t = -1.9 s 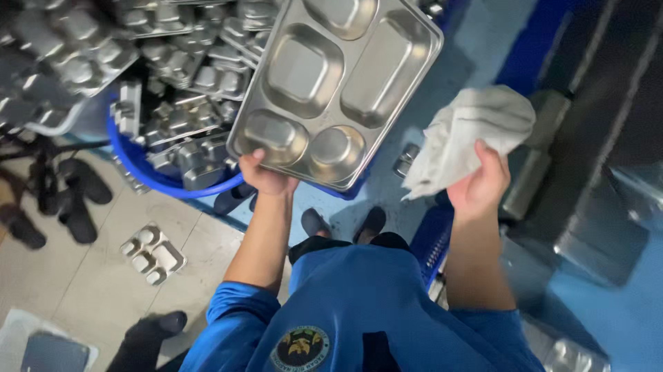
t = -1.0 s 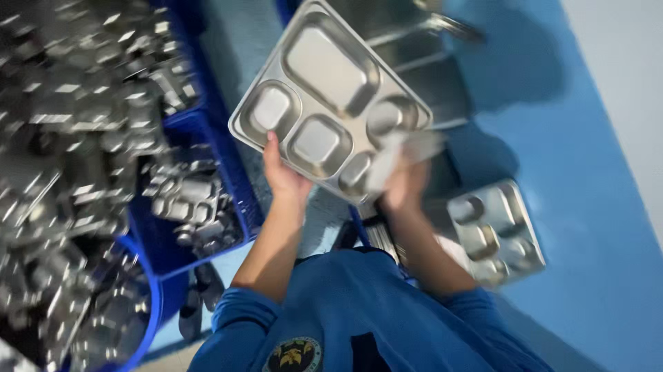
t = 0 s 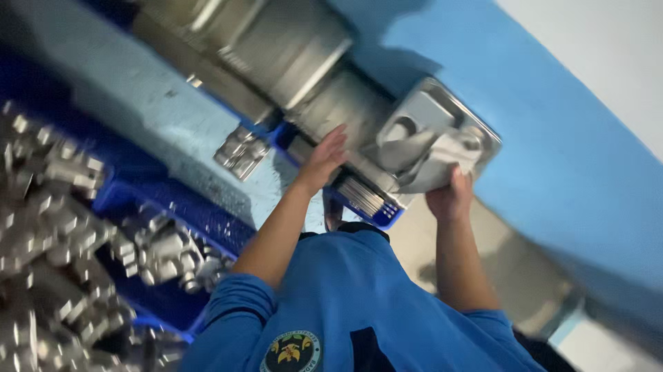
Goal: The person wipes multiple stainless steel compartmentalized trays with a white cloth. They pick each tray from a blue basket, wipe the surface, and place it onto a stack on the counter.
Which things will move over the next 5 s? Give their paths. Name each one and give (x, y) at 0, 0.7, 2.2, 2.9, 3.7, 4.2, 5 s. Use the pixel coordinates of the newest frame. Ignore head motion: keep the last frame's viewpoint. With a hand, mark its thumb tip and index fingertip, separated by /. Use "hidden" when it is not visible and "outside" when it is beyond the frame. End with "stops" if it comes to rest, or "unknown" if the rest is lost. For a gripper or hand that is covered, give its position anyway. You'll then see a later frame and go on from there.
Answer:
white cloth: (430, 160) (139, 327) outside (100, 366) (38, 336) outside outside
steel compartment tray: (168, 254) (168, 254) outside outside outside outside outside
left hand: (344, 155)/(343, 128) (111, 353)/(111, 344) outside outside outside outside outside
right hand: (462, 172)/(452, 146) (129, 289)/(130, 280) outside (69, 371)/(88, 369) (21, 345)/(35, 335) outside outside

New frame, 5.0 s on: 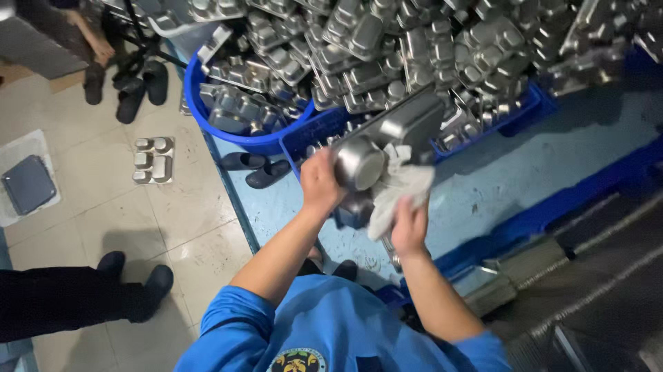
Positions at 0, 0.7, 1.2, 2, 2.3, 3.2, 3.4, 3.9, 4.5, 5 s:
white cloth: (399, 191) (399, 194) (382, 170) (412, 158) (447, 146) (413, 184) (340, 256) (393, 196) (434, 136) (405, 115)
steel compartment tray: (383, 150) (346, 122) (363, 123) (350, 156) (373, 159) (335, 157) (336, 123) (352, 136) (354, 143) (357, 160)
left hand: (333, 155)/(339, 170) (260, 143)/(291, 140) (293, 174)/(312, 179) (302, 207)/(326, 174) (323, 232)/(347, 181) (275, 223)/(296, 181) (319, 208)/(322, 154) (310, 215)/(295, 153) (289, 198)/(295, 160) (295, 185)/(302, 150)
right hand: (389, 208)/(403, 176) (383, 211)/(398, 182) (363, 181)/(392, 148) (392, 156)/(414, 126) (466, 126)/(441, 116) (414, 135)/(392, 123) (385, 185)/(358, 171) (382, 182)/(383, 176) (376, 162)/(425, 136) (377, 154)/(405, 119)

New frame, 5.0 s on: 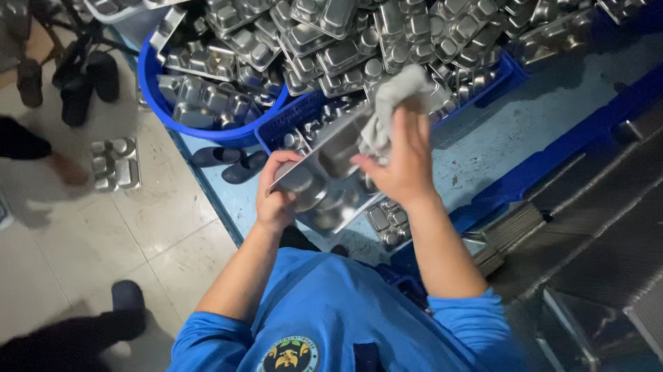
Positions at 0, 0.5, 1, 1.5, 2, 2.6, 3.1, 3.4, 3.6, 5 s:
white cloth: (392, 109) (353, 93) (347, 104) (316, 140) (321, 136) (372, 183) (441, 301) outside outside (336, 137)
steel compartment tray: (347, 160) (312, 119) (327, 76) (326, 49) (337, 13) (390, 35) (546, 245) outside outside (463, 344)
left hand: (287, 193)/(291, 156) (270, 148)/(279, 119) (283, 118)/(295, 97) (289, 95)/(303, 78) (286, 84)/(303, 57) (299, 93)/(317, 74) (441, 206)/(460, 192) (480, 283)/(483, 286) (475, 327)/(475, 325) (344, 165)/(345, 160)
right hand: (367, 152)/(392, 113) (353, 128)/(361, 101) (339, 112)/(337, 91) (312, 133)/(313, 116) (314, 144)/(317, 120) (412, 169)/(405, 161) (458, 292)/(459, 285) outside outside (366, 165)/(356, 157)

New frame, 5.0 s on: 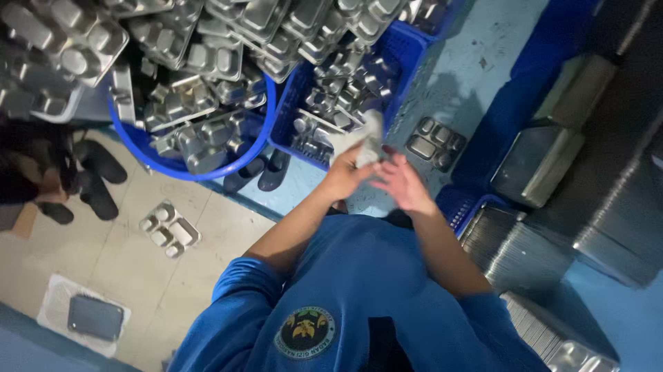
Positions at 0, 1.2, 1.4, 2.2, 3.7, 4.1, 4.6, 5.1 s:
white cloth: (360, 142) (325, 35) (332, 50) (349, 3) (437, 135) (439, 150) (418, 183) (445, 137)
steel compartment tray: (290, 19) (290, 19) outside (292, 45) (408, 161) (419, 171) (418, 110) (421, 114)
left hand: (379, 171)/(378, 164) outside outside (302, 107)/(302, 102) (402, 156)/(407, 116) (414, 189)/(413, 127) (393, 173)/(388, 94) (389, 190)/(396, 110)
right hand: (403, 159)/(389, 151) (338, 32)/(330, 35) (342, 44)/(337, 46) outside (436, 178)/(437, 146) (422, 178)/(443, 140) (407, 202)/(421, 159) (422, 169)/(449, 119)

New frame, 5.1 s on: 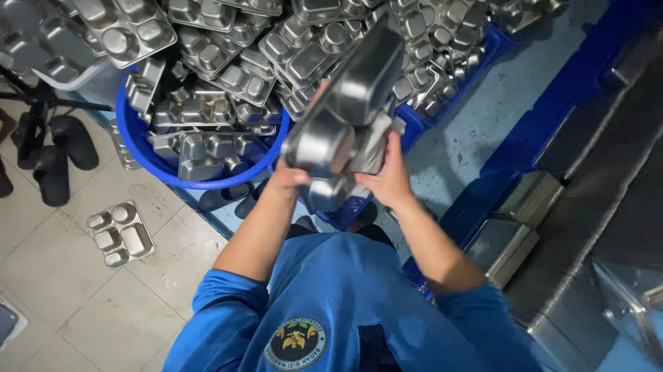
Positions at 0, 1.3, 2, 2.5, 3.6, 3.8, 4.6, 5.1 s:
white cloth: (375, 147) (407, 119) (405, 209) (543, 280) outside outside outside outside
steel compartment tray: (347, 116) (340, 156) (377, 110) (501, 212) outside outside outside outside
left hand: (301, 177)/(319, 105) (281, 237)/(306, 154) (365, 226)/(417, 166) (482, 165)/(481, 141) (548, 323)/(559, 325) (550, 344)/(574, 357) outside outside
right hand: (353, 177)/(379, 131) (409, 73)/(387, 65) (440, 170)/(408, 147) (510, 268)/(523, 258) outside outside outside outside

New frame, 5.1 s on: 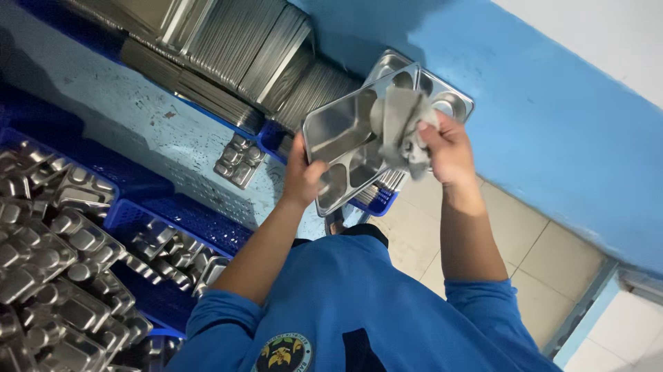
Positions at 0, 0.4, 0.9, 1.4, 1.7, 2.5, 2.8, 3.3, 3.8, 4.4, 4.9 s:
white cloth: (404, 129) (421, 137) (336, 198) (277, 132) (282, 137) (287, 132) (284, 117) (405, 169) (441, 153) (294, 178) (189, 326)
steel compartment tray: (357, 139) (333, 126) (308, 127) (296, 117) (296, 123) (294, 121) (300, 113) (363, 130) (432, 107) stops
left hand: (323, 163)/(321, 126) (298, 159)/(286, 120) (269, 168)/(255, 131) (273, 181)/(247, 146) (268, 187)/(243, 147) (253, 172)/(231, 133) (260, 166)/(246, 137) (305, 132)/(308, 114) (377, 95)/(359, 67) (289, 193)/(275, 175) (192, 331)/(184, 324)
right hand: (424, 124)/(416, 119) (444, 103)/(430, 102) (350, 186)/(331, 179) (272, 164)/(266, 118) (296, 152)/(275, 126) (287, 127)/(271, 92) (287, 131)/(278, 113) (440, 156)/(425, 155) (474, 164)/(473, 155) (312, 166)/(296, 163) (199, 303)/(177, 297)

